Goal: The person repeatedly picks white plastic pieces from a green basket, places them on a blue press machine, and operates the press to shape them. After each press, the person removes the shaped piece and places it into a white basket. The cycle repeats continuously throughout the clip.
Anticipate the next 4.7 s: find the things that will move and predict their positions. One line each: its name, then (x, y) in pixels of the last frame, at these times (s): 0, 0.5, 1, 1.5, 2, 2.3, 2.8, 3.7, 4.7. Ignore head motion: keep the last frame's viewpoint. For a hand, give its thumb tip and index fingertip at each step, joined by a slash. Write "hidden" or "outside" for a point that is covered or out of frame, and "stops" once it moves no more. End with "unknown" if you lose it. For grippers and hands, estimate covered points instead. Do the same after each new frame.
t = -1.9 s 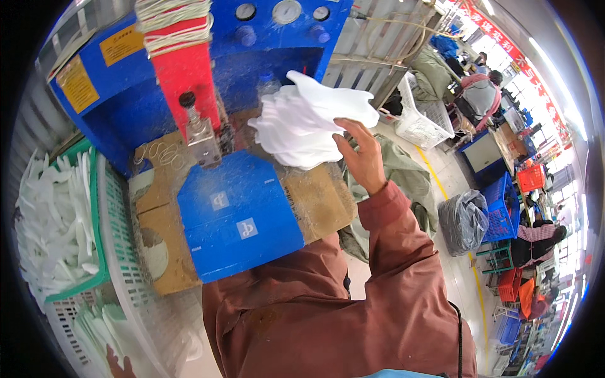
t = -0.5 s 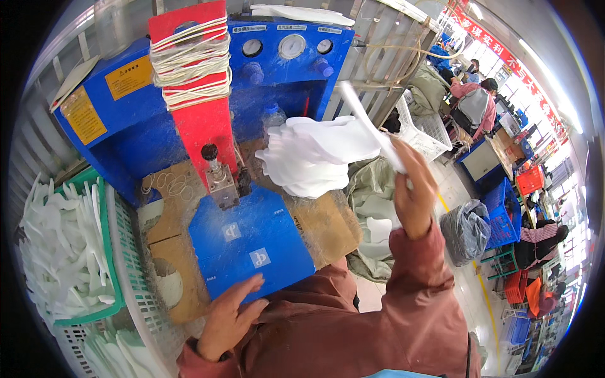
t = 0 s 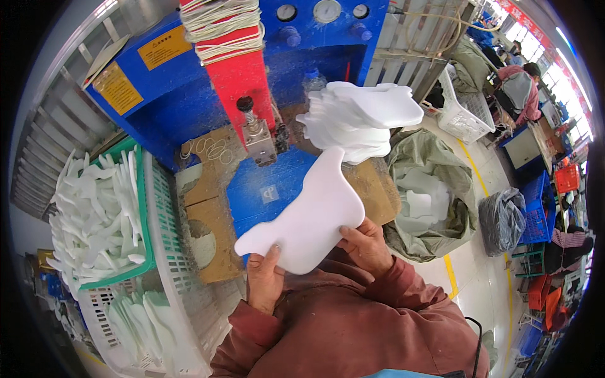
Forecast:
white contoured foam panel: (310, 217) (252, 234) (235, 224) (253, 207) (276, 190) (260, 184) (280, 188) (318, 194) (299, 220)
left hand: (278, 250)/(279, 235) (217, 253)/(216, 240) (196, 239)/(191, 225) (213, 219)/(212, 207) (237, 199)/(237, 196) (221, 189)/(220, 186) (241, 196)/(239, 193) (279, 199)/(278, 186) (202, 255)/(199, 240)
right hand: (344, 228)/(335, 212) (287, 203)/(281, 198) (269, 192)/(258, 182) (292, 175)/(283, 168) (319, 158)/(311, 150) (302, 148)/(295, 142) (325, 157)/(317, 150) (364, 170)/(355, 163) (350, 198)/(348, 196)

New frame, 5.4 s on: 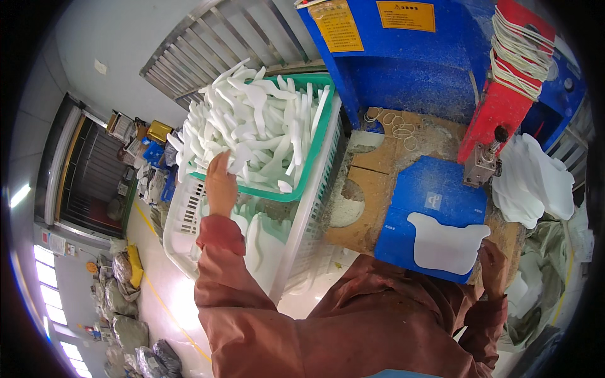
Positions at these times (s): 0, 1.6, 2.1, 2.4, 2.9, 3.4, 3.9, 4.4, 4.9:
narrow white foam strip: (242, 156) (436, 245) (442, 234) (439, 233) (440, 235) (439, 232) (449, 236) stops
left hand: (231, 170)/(224, 150) (399, 244)/(407, 228) (406, 220)/(407, 211) (405, 220)/(406, 212) (407, 218)/(406, 213) (426, 226)/(434, 217) (432, 232)/(438, 221) (443, 239)/(448, 226) (443, 241)/(448, 227)
right hand: (484, 252)/(485, 244) (445, 279)/(447, 251) (442, 256)/(442, 234) (441, 253)/(441, 233) (442, 249)/(440, 234) (443, 245)/(439, 236) (476, 241)/(474, 231) (474, 231)/(474, 226) (469, 231)/(471, 227)

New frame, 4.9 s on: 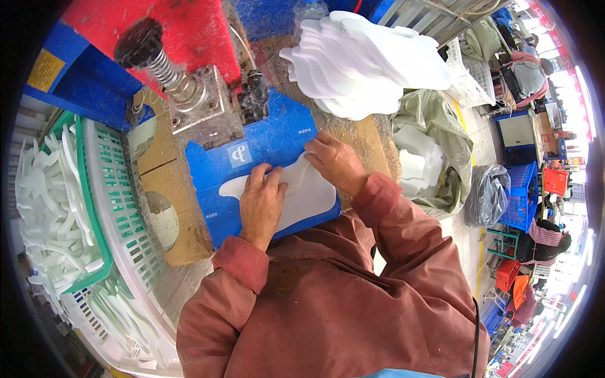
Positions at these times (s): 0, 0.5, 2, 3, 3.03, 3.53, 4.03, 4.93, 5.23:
white contoured foam panel: (293, 194) (293, 194) (293, 192) (162, 340) (142, 339) hidden hidden (108, 373) (108, 373)
white contoured foam panel: (396, 51) (396, 51) (396, 51) (396, 51) (396, 51) (395, 49) (394, 47) (273, 226) (238, 228)
narrow white foam strip: (288, 176) (289, 178) (296, 165) (176, 311) (154, 324) hidden hidden hidden hidden
left hand: (283, 186)/(279, 169) (296, 186)/(296, 170) (303, 176)/(296, 158) (162, 321)/(151, 317) (144, 333)/(131, 329) (114, 330)/(97, 331) (109, 325)/(92, 311) (285, 264)/(281, 231) (220, 267)/(210, 236)
right hand: (309, 157)/(309, 151) (323, 151)/(324, 139) (338, 131)/(337, 129) (315, 245)/(291, 224) (313, 243)/(289, 223) (319, 229)/(302, 217) (395, 76)/(401, 50) (313, 281)/(302, 275) (314, 215)/(308, 184)

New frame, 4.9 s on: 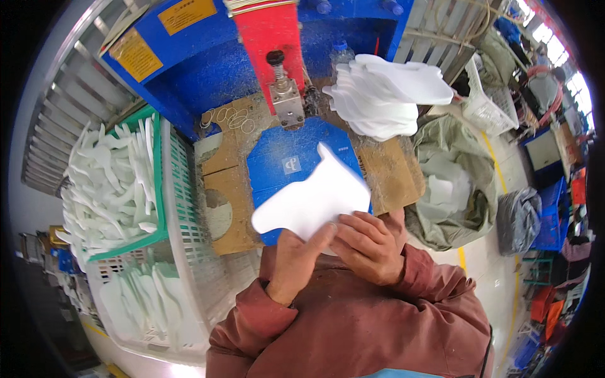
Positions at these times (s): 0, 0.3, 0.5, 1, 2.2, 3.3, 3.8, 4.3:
white contoured foam panel: (317, 200) (288, 210) (285, 209) (252, 199) (297, 148) (325, 164) (346, 168) (355, 173)
left hand: (324, 232)/(322, 209) (268, 237)/(263, 215) (259, 240)/(254, 217) (218, 224)/(206, 197) (256, 163)/(257, 145) (281, 176)/(276, 152) (307, 175)/(302, 153) (318, 179)/(313, 166)
right hand: (346, 253)/(336, 237) (348, 197)/(344, 177) (325, 185)/(314, 174) (292, 172)/(286, 164) (342, 119)/(334, 112) (371, 142)/(362, 131) (393, 152)/(384, 141) (400, 160)/(394, 152)

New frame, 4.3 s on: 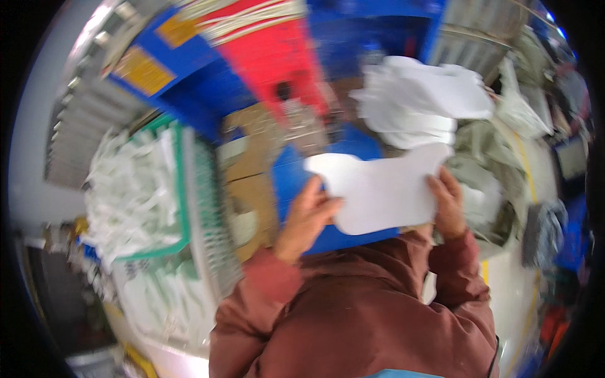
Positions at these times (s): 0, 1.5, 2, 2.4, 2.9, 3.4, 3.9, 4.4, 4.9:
white contoured foam panel: (383, 191) (346, 217) stops
narrow white foam strip: hidden (126, 160) (130, 160) (142, 185) (332, 258) (344, 217) (340, 207) stops
left hand: (343, 199)/(339, 183) (149, 184)/(129, 174) (146, 186)/(128, 175) (138, 227)/(126, 211) (296, 264)/(302, 241) (303, 231)/(301, 223) (296, 214)/(294, 205) stops
right hand: (431, 178)/(426, 167) (400, 212)/(396, 199) (406, 212)/(401, 200) (380, 221)/(374, 205) (344, 279)/(323, 250) (348, 241)/(332, 219) (339, 228)/(327, 207) (337, 224)/(328, 207) (337, 217)/(331, 207)

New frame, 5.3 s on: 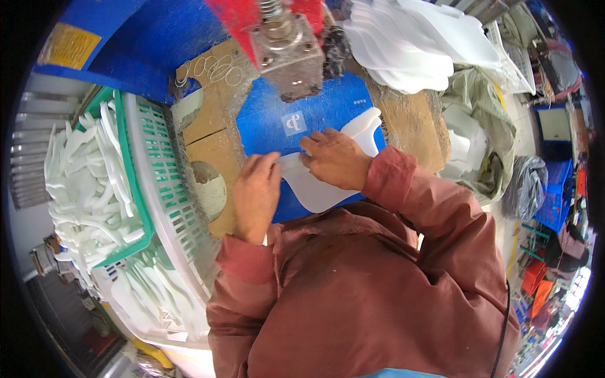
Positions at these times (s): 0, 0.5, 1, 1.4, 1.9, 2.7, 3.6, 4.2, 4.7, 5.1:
white contoured foam panel: (323, 175) (323, 175) (323, 175) (323, 175) (323, 175) (323, 175) (338, 166) (264, 250) hidden hidden
narrow white foam strip: (312, 160) (329, 159) (330, 157) (331, 157) (327, 156) (330, 151) (338, 142) (275, 223) hidden hidden
left hand: (277, 166)/(275, 157) (294, 162)/(290, 149) (310, 166)/(304, 155) (311, 166)/(305, 156) (343, 158)/(343, 139) (343, 156)/(344, 140) (349, 147)/(344, 127) (273, 243)/(267, 219) unknown
right hand: (317, 170)/(308, 156) (361, 148)/(355, 137) (355, 129)/(351, 121) (354, 132)/(347, 120) (358, 129)/(353, 114) (375, 123)/(374, 119) (384, 113)/(379, 105) (389, 175)/(375, 159) (467, 73)/(473, 50) (447, 54)/(448, 41)

